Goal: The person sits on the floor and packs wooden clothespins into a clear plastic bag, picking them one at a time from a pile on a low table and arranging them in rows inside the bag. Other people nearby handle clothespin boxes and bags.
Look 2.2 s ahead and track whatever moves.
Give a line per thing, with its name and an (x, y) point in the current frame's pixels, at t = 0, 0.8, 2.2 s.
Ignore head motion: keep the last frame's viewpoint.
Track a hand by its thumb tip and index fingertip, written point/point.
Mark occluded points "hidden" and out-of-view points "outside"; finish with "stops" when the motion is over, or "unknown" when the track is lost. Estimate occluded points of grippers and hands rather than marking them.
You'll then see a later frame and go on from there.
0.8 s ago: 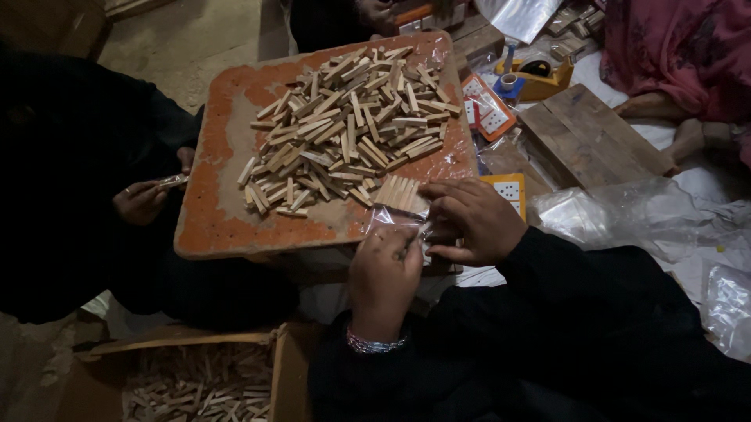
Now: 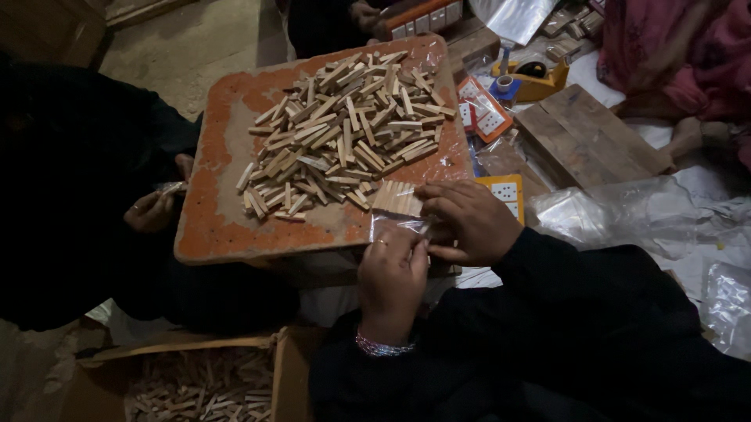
left hand: (423, 244)/(416, 240) (420, 252)/(421, 239) (421, 235)/(419, 218)
right hand: (429, 250)/(429, 214) (430, 250)/(424, 208) (439, 250)/(454, 231)

